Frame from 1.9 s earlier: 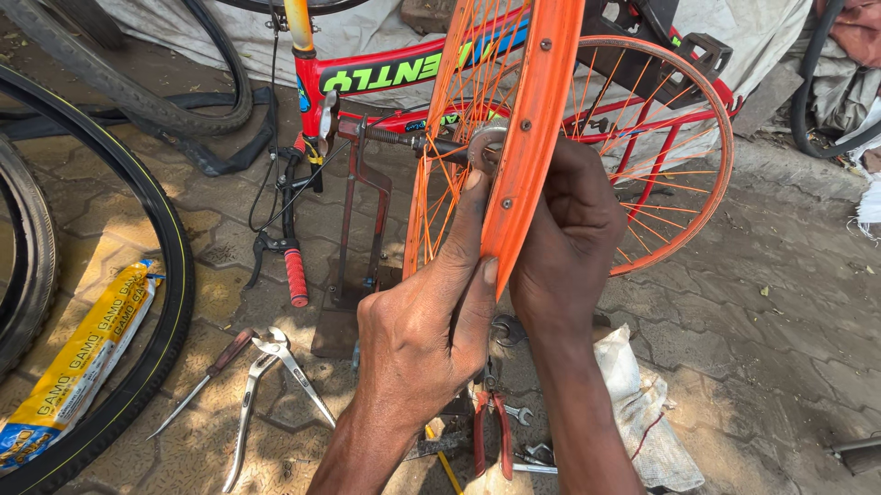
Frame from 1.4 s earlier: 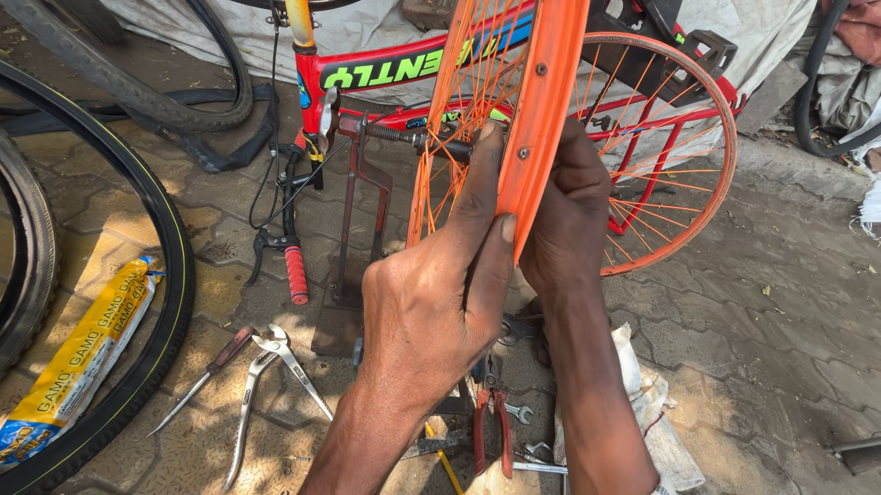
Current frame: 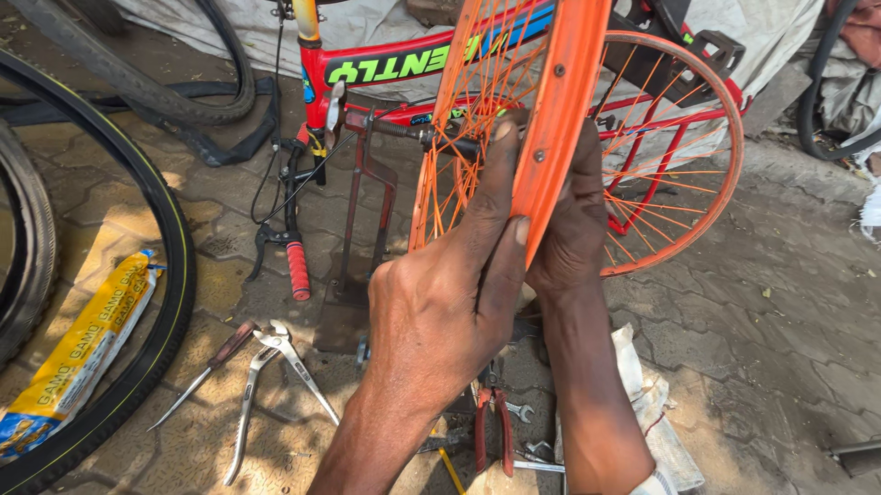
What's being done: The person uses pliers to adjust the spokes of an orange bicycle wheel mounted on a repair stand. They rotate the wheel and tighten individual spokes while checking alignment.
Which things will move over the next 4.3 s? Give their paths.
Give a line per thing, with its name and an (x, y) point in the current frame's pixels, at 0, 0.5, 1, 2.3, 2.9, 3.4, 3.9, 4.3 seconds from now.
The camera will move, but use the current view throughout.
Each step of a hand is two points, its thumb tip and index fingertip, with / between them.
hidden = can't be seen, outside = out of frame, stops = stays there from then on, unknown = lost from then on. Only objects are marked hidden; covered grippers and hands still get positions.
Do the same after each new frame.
round metal spoke wrench: hidden hidden hidden (509, 116) (509, 80) hidden hidden hidden
left hand: (514, 225)/(491, 126) (515, 228)/(491, 135) (509, 226)/(487, 135) (488, 266)/(472, 196) (503, 247)/(483, 168) (506, 221)/(485, 138) (510, 227)/(492, 138) (518, 245)/(449, 145)
right hand: (552, 172)/(557, 113) (518, 170)/(501, 135) (541, 166)/(555, 172) (484, 123)/(529, 95) (508, 112)/(534, 122) (522, 122)/(506, 117) (486, 135)/(531, 145) (537, 156)/(560, 126)

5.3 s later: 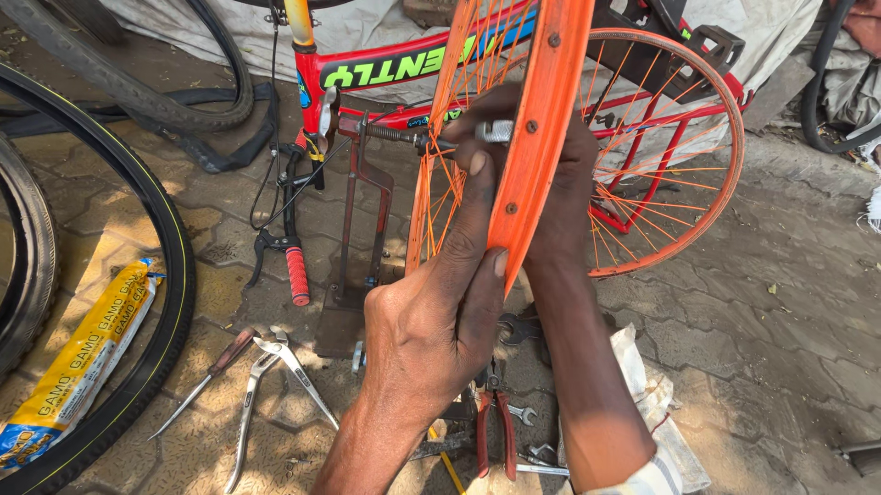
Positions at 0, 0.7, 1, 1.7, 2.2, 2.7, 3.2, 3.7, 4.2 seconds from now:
round metal spoke wrench: (494, 132) (496, 130) (505, 118) hidden hidden hidden (497, 120) (507, 93) hidden
left hand: (492, 255)/(469, 164) (491, 258)/(473, 170) (495, 260)/(474, 171) (507, 202)/(486, 99) (512, 191)/(494, 89) (498, 290)/(470, 202) (494, 241)/(472, 152) (495, 248)/(476, 162) (503, 211)/(488, 117)
right hand: (485, 132)/(488, 97) (485, 148)/(509, 97) (513, 138)/(520, 132) (529, 144)/(526, 112) (508, 140)/(546, 144) (529, 176)/(561, 140) (492, 129)/(500, 101) (477, 97)/(519, 108) (517, 148)/(539, 108)

